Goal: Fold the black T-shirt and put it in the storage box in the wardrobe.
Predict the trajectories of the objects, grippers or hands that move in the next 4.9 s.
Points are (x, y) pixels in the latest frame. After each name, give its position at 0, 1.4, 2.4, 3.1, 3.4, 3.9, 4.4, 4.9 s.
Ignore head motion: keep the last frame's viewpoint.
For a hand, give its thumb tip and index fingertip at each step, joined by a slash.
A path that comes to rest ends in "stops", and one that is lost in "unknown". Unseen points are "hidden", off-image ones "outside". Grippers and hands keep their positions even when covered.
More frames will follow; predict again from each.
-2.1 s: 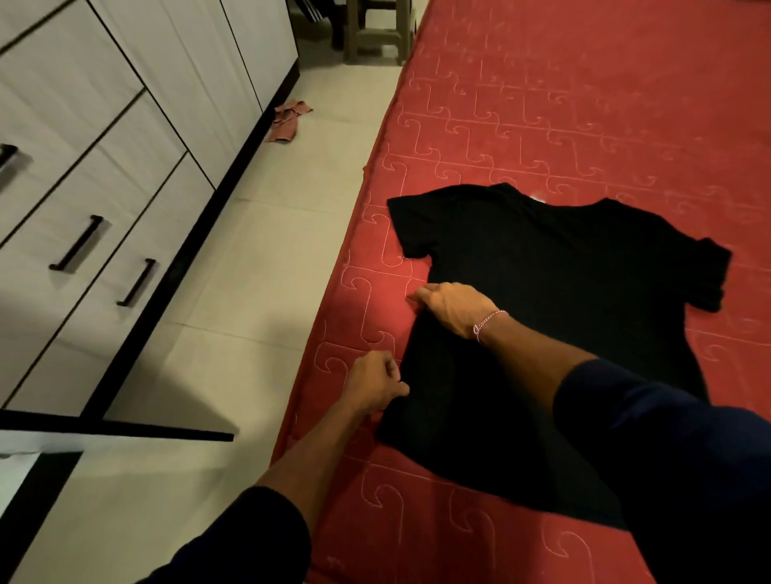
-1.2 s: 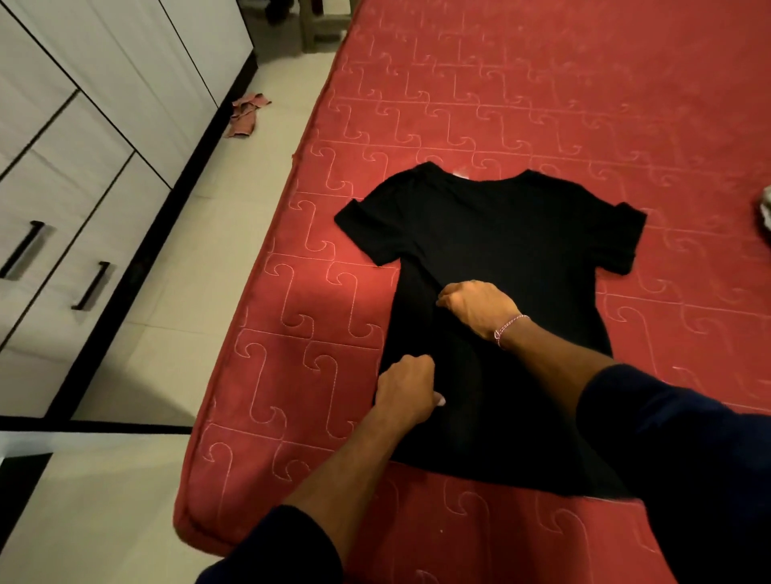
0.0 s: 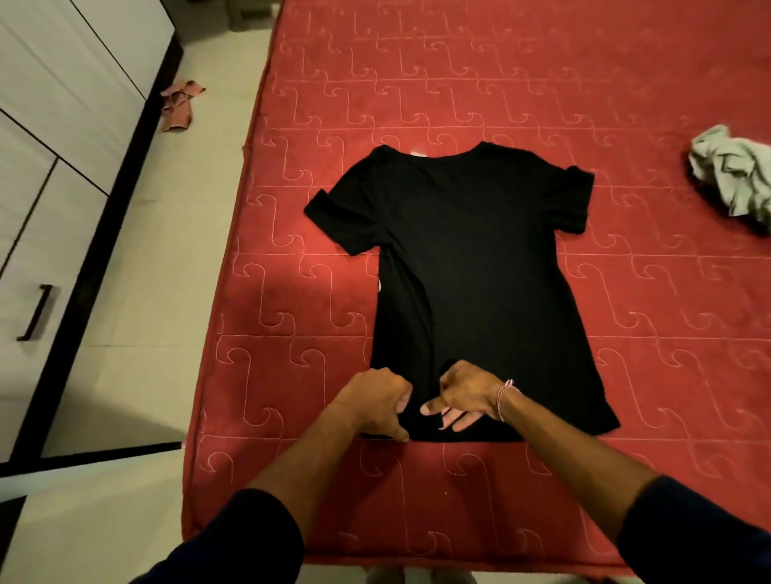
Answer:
black T-shirt: (470, 283) (465, 258) (470, 245) (461, 231) (460, 229) (457, 235) (465, 240) (470, 271)
left hand: (406, 437)/(397, 408) (353, 215)/(343, 228) (382, 182)/(375, 176) (376, 155)/(377, 159) (375, 144)/(377, 165) (384, 177)/(380, 179) (387, 174)/(377, 175) (394, 245)/(383, 252)
right hand: (422, 413)/(437, 407) (395, 249)/(396, 228) (471, 188)/(464, 194) (380, 146)/(393, 159) (381, 144)/(379, 138) (375, 148)/(377, 137) (394, 171)/(401, 163) (425, 240)/(435, 255)

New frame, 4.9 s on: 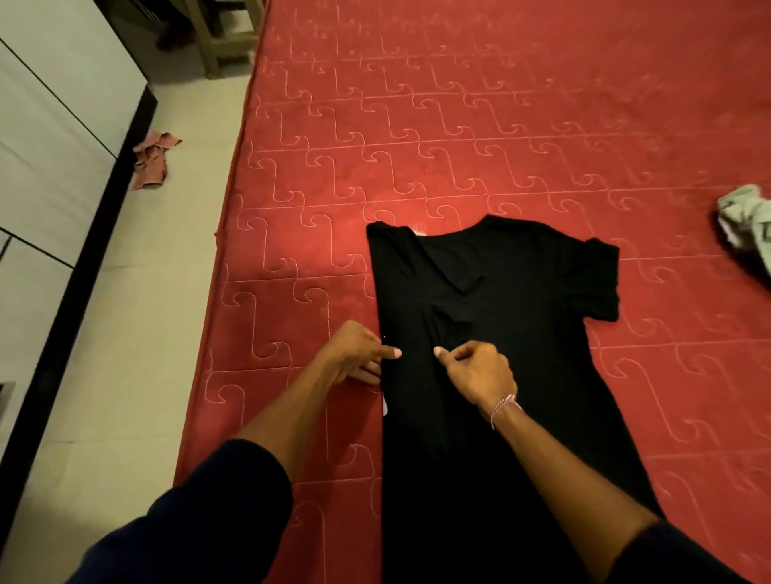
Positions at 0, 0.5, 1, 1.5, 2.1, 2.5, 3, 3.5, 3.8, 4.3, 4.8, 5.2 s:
black T-shirt: (494, 385) (495, 403) (500, 415) (513, 443) (515, 443) (503, 427) (488, 378) (487, 349) (486, 352) (484, 348) (490, 348) (489, 352)
left hand: (400, 355)/(387, 358) (400, 398)/(386, 392) (402, 473)/(387, 454) (402, 534)/(387, 540) outside (394, 452)/(368, 456) (410, 295)/(404, 273) (422, 256)/(398, 234) (430, 262)/(396, 234) (432, 264)/(396, 231) (399, 255)/(386, 267) (397, 255)/(387, 265)
right hand: (436, 346)/(449, 361) (440, 366)/(446, 379) (445, 438)/(453, 450) (455, 543)/(468, 563) outside/(489, 573) (455, 454)/(474, 446) (451, 293)/(465, 268) (489, 234)/(486, 245) (475, 254)/(481, 274) (487, 258)/(493, 271) (391, 320)/(401, 280) (395, 313)/(397, 307)

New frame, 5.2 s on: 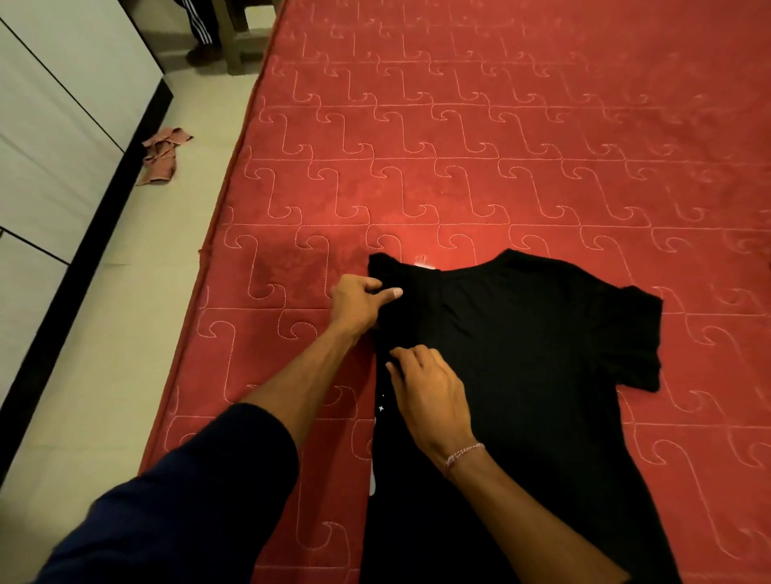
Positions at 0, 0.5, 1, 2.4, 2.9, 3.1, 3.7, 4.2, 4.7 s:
black T-shirt: (500, 421) (501, 446) (501, 481) (519, 533) (477, 506) (471, 504) (466, 505) (470, 492) (477, 409)
left hand: (400, 291)/(387, 302) (425, 330)/(414, 307) (553, 462)/(567, 417) (559, 464)/(579, 464) (487, 476)/(487, 450) (471, 482)/(464, 453) (477, 497)/(462, 457) (510, 394)/(510, 377) (515, 313)/(526, 277)
right hand: (391, 365)/(394, 355) (413, 403)/(405, 377) (602, 553)/(611, 514) outside outside outside outside (563, 418)/(582, 407) (582, 321)/(570, 329)

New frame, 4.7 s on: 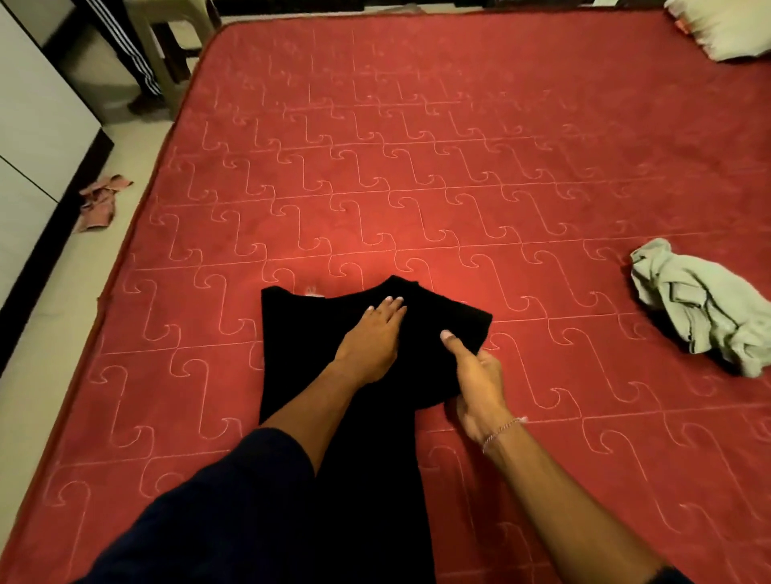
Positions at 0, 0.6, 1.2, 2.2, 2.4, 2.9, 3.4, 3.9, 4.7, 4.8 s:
black T-shirt: (355, 427) (352, 413) (340, 427) (361, 419) (354, 427) (339, 436) (332, 438) (331, 440) (351, 429) (349, 427)
left hand: (392, 332)/(402, 298) (380, 302)/(388, 269) (365, 291)/(353, 287) (404, 278)/(395, 276) (373, 258)/(362, 255) (307, 326)/(283, 326) (301, 301)/(296, 313) (321, 283)/(313, 290) (412, 286)/(387, 279) (413, 285)/(383, 283)
right hand: (439, 335)/(436, 344) (393, 315)/(382, 332) (399, 333)/(407, 330) (389, 348)/(412, 351) (390, 349)/(424, 334) (343, 360)/(348, 336) (324, 378)/(332, 351) (317, 370)/(329, 344) (380, 345)/(399, 338) (383, 345)/(397, 349)

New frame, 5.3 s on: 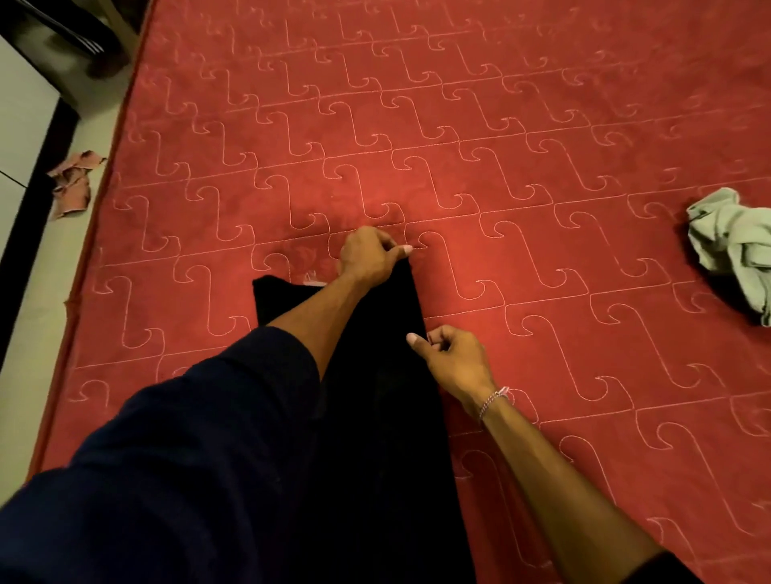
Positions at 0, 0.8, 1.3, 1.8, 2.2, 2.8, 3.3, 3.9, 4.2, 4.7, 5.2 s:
black T-shirt: (367, 427) (355, 481) (361, 511) (356, 541) (353, 575) outside outside outside outside (350, 531) (351, 521)
left hand: (412, 246)/(401, 255) (346, 344)/(320, 367) (344, 429)/(341, 433) (335, 511)/(349, 485) outside outside outside outside outside outside/(254, 569) outside
right hand: (410, 334)/(426, 351) (375, 431)/(389, 420) (364, 459)/(358, 420) (382, 567)/(364, 525) outside outside outside outside outside outside/(456, 569) outside

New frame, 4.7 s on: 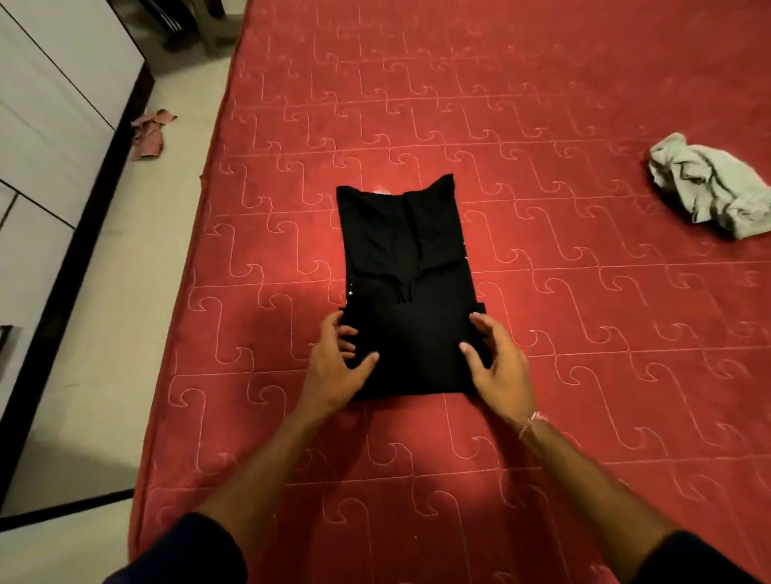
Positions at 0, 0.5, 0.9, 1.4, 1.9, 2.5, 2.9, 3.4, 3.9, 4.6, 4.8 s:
black T-shirt: (410, 291) (408, 294) (412, 323) (407, 295) (406, 285) (403, 285) (399, 332) (405, 323) stops
left hand: (376, 357)/(346, 316) (351, 393)/(366, 351) (352, 419)/(356, 383) (332, 286)/(343, 304) (337, 267)/(344, 283) (365, 343)/(378, 301) (354, 371)/(352, 357) (338, 292)/(345, 311) (349, 280)/(330, 294) (387, 312)/(356, 280) (366, 295)/(326, 277)
right hand: (465, 349)/(474, 319) (497, 396)/(466, 342) (500, 427)/(476, 388) (490, 291)/(485, 300) (467, 274)/(476, 269) (478, 343)/(459, 302) (469, 380)/(469, 369) (475, 290)/(477, 304) (458, 280)/(474, 287) (425, 308)/(440, 276) (429, 303)/(440, 273)

